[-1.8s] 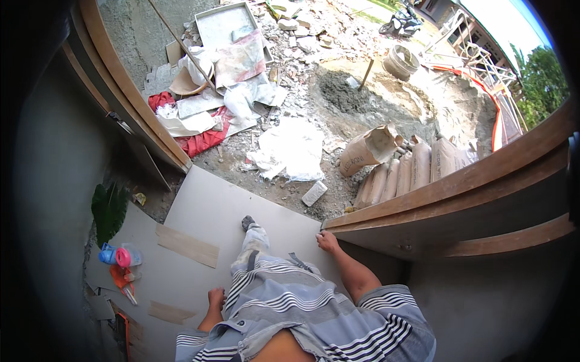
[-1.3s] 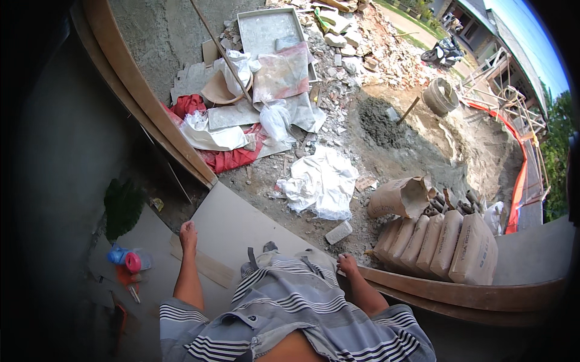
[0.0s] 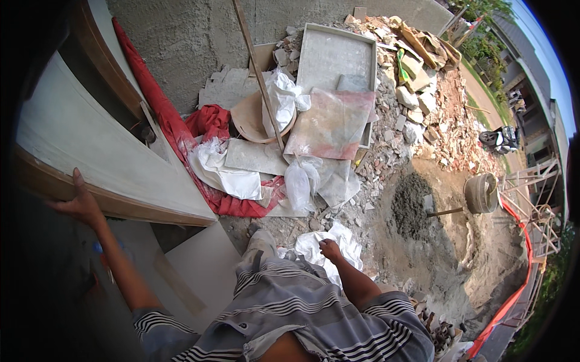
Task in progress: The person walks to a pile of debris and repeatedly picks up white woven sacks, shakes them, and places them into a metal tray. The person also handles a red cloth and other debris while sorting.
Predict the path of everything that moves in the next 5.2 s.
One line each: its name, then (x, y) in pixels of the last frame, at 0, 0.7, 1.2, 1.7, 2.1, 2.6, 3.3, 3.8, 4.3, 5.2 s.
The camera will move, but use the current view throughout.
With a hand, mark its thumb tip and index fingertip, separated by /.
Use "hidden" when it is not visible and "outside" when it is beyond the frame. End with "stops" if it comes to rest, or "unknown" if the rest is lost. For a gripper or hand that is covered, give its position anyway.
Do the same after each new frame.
left hand: (76, 168)/(47, 198) (80, 190)/(53, 212) (79, 192)/(52, 215) (81, 188)/(53, 210) (79, 186)/(51, 208) (80, 195)/(54, 213) (72, 194)/(49, 213) (70, 199)/(47, 218) (69, 199)/(46, 222) (71, 196)/(50, 216)
right hand: (320, 242)/(321, 244) (288, 199)/(290, 200) (296, 202)/(298, 205) (302, 202)/(303, 202) (293, 195)/(295, 195) (286, 197)/(286, 197) (285, 214)/(286, 218) (298, 224)/(299, 229) (279, 213)/(282, 218) (288, 211)/(291, 215)

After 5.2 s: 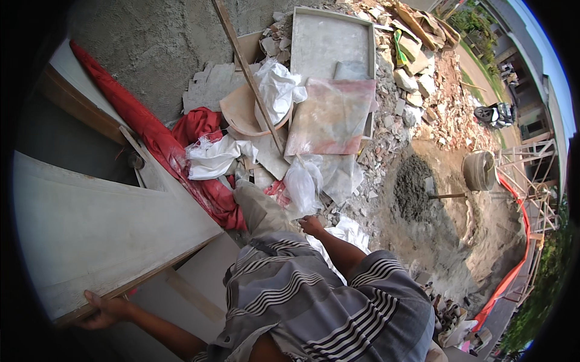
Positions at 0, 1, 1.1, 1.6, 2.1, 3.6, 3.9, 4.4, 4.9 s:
white woven sack: (216, 157) (216, 157) (216, 157) (216, 157) (212, 152) (218, 157) (218, 157) (212, 148) (219, 113)
left hand: (82, 286)/(72, 312) (102, 322)/(94, 341) (106, 326)/(96, 344) (95, 293)/(83, 313) (97, 291)/(86, 313) (100, 281)/(85, 303) (101, 282)/(86, 304) (99, 279)/(84, 300) (94, 295)/(83, 317)
right hand: (298, 220)/(300, 223) (271, 189)/(273, 191) (258, 179)/(260, 180) (211, 178)/(212, 177) (213, 146)/(218, 150) (249, 192)/(255, 188) (251, 189)/(262, 185) (243, 166)/(245, 167) (227, 98)/(226, 102)

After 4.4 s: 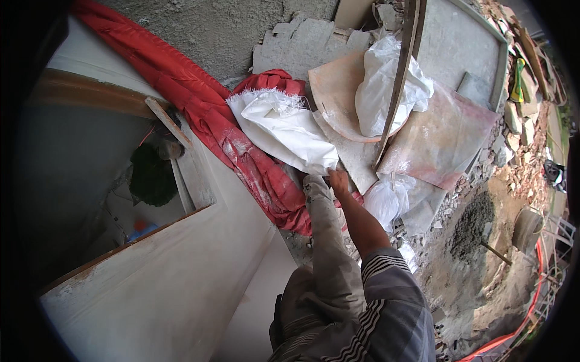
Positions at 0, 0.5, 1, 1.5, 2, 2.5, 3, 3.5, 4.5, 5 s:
white woven sack: (285, 131) (321, 113) (349, 140) (383, 168) (409, 228) (488, 227) (494, 262) (472, 287) (436, 280) (431, 282)
red cloth: (269, 84) (269, 84) (269, 84) (269, 84) (269, 84) (269, 84) (269, 84) (269, 84) (285, 116) (282, 118)
left hand: outside outside outside (113, 360)/(104, 361) (104, 353)/outside (269, 335)/(238, 329) (326, 292)/(317, 278) (313, 206)/(321, 203) (328, 142)/(312, 144) (306, 138)/(305, 140)
right hand: (323, 169)/(324, 168) (347, 98)/(341, 101) (408, 126)/(401, 130) (450, 156)/(443, 160) (464, 220)/(450, 221) (544, 217)/(536, 213) (548, 272)/(543, 265) (518, 333)/(518, 326) unknown

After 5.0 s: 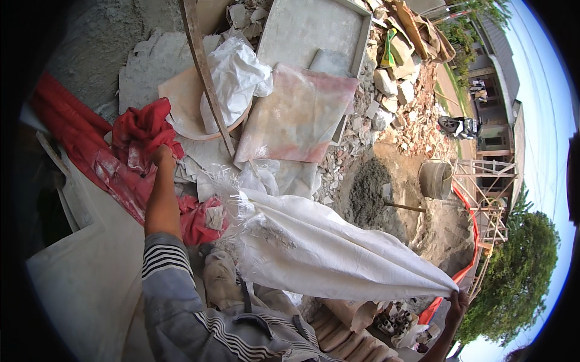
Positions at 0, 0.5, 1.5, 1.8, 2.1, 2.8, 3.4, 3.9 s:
white woven sack: (326, 252) (308, 250) (241, 223) (240, 237) (234, 240) (293, 244) (380, 179) (372, 174)
left hand: (163, 147)/(164, 149) (159, 144)/(163, 148) (177, 191)/(182, 192) (159, 178)/(167, 183) (155, 157)/(157, 166) (175, 158)/(166, 154) (314, 142)/(304, 146) (426, 85)/(393, 80)
right hand: (456, 292)/(452, 294) (417, 282)/(418, 288) (190, 222)/(191, 200) (200, 223)/(203, 230) (201, 240)/(207, 243) (331, 211)/(321, 214) (446, 159)/(432, 151) (429, 214)/(443, 185)

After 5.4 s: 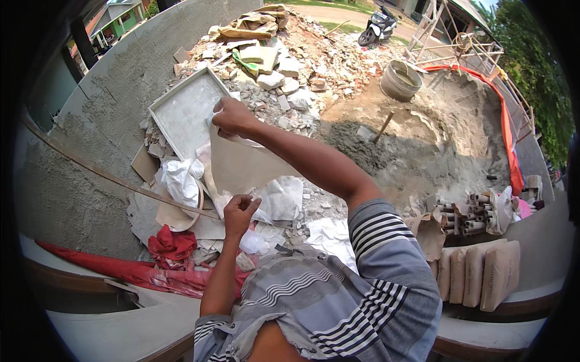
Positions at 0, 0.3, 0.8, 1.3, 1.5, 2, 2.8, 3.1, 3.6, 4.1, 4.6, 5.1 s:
white woven sack: (246, 165) (227, 157) (228, 162) (239, 202) (242, 197) (240, 179) (224, 179) (221, 178) (172, 175) (137, 203) (129, 225) (148, 240)
left hand: (252, 199)/(244, 199) (265, 197)/(254, 193) (215, 204)/(212, 200) (217, 208)/(214, 206) (220, 209)/(217, 207) (216, 201)/(211, 201) (219, 199)/(216, 198) (211, 196)/(208, 196) (111, 205)/(114, 204) (76, 242)/(75, 233) (64, 267)/(62, 256) (70, 280)/(71, 278)
right hand: (219, 122)/(220, 116) (218, 101)/(213, 95) (251, 89)/(249, 88) (235, 190)/(233, 182) (229, 203)/(230, 199) (233, 194)/(235, 195) (227, 189)/(232, 183) (218, 195)/(219, 189) (260, 189)/(261, 194) (214, 220)/(217, 227) (207, 217)/(202, 229) (234, 200)/(236, 201)

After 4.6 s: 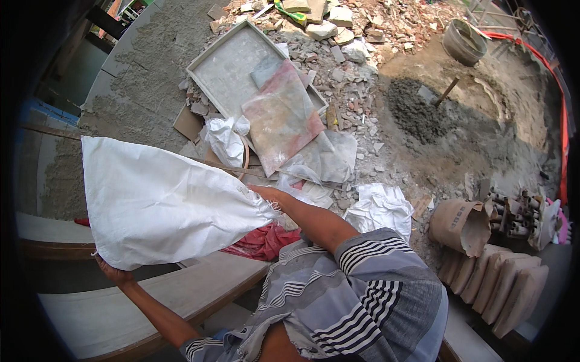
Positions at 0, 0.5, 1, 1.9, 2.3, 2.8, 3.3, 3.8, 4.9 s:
white woven sack: (163, 204) (184, 215) (240, 193) (229, 197) (239, 197) (242, 187) (247, 187) (244, 202) (286, 152)
left hand: (101, 253)/(98, 243) (108, 260)/(109, 257) (154, 252)/(155, 250) (147, 240)/(150, 238) (162, 243)/(163, 241) (167, 234)/(169, 231) (183, 234)/(181, 232) (215, 206)/(207, 202) (235, 261)/(227, 259)
right hand: (247, 187)/(242, 199) (279, 167)/(281, 168) (296, 119)/(300, 115) (274, 151)/(275, 157) (280, 132)/(278, 141) (288, 126)/(286, 127) (297, 137)/(297, 139) (279, 185)/(282, 155) (291, 134)/(300, 131)

